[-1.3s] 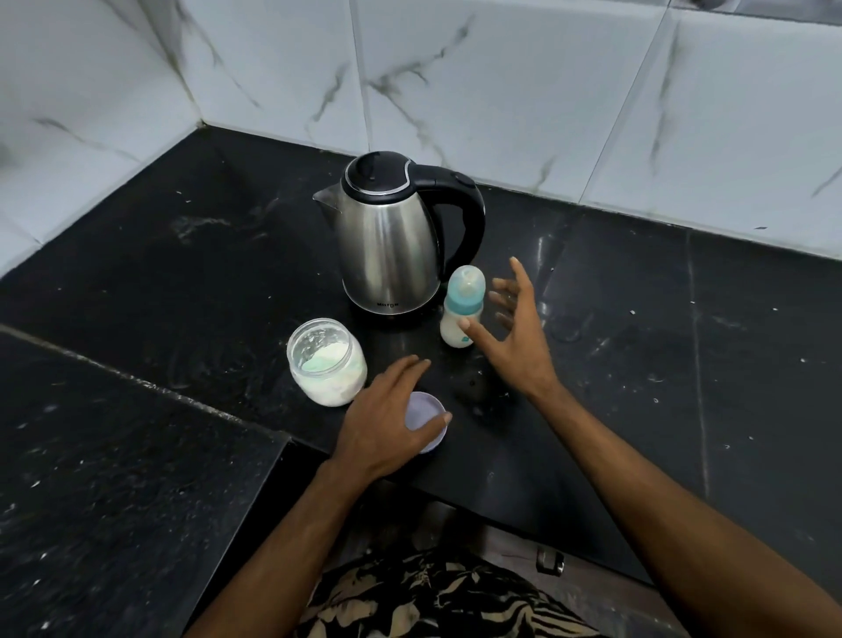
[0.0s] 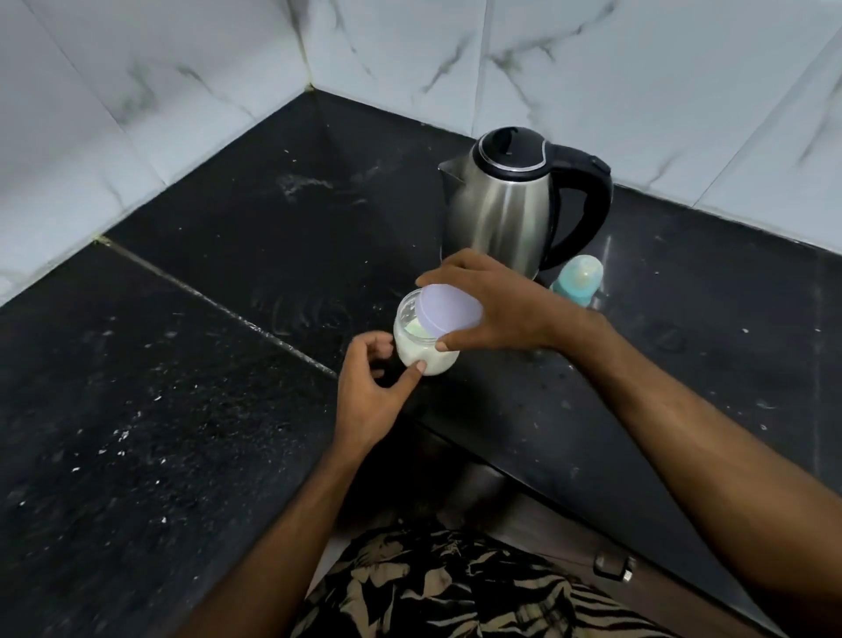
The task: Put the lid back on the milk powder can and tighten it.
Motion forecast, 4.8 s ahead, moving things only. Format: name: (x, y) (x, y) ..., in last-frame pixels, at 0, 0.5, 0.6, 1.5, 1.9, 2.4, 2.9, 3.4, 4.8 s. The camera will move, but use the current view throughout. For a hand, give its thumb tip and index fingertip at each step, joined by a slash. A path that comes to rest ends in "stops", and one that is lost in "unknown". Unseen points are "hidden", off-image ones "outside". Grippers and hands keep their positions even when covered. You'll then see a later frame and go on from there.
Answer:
round lavender plastic lid: (449, 310) (426, 317) (427, 317) (425, 291) (424, 313) stops
left hand: (423, 366)/(396, 344) (450, 353)/(411, 296) stops
right hand: (440, 345)/(419, 279) (419, 346)/(392, 288) (416, 347)/(393, 288) (412, 323)/(395, 265) (410, 345)/(390, 288) (393, 331)/(417, 275) (411, 333)/(414, 264) (423, 339)/(404, 275) (421, 350)/(400, 277)

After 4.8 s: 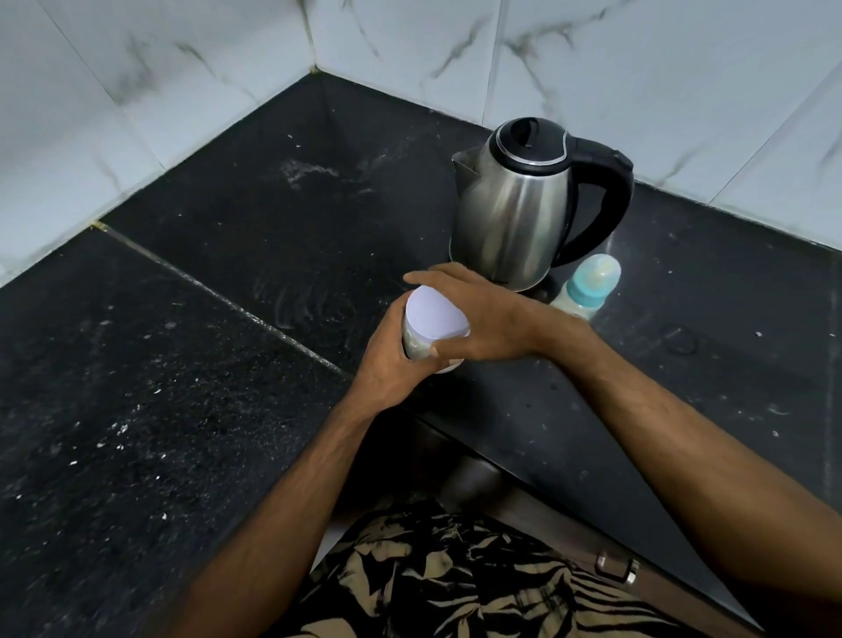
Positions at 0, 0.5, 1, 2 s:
right hand: (432, 349)/(411, 273) (426, 351)/(407, 277) (417, 342)/(416, 275) (426, 313)/(437, 258)

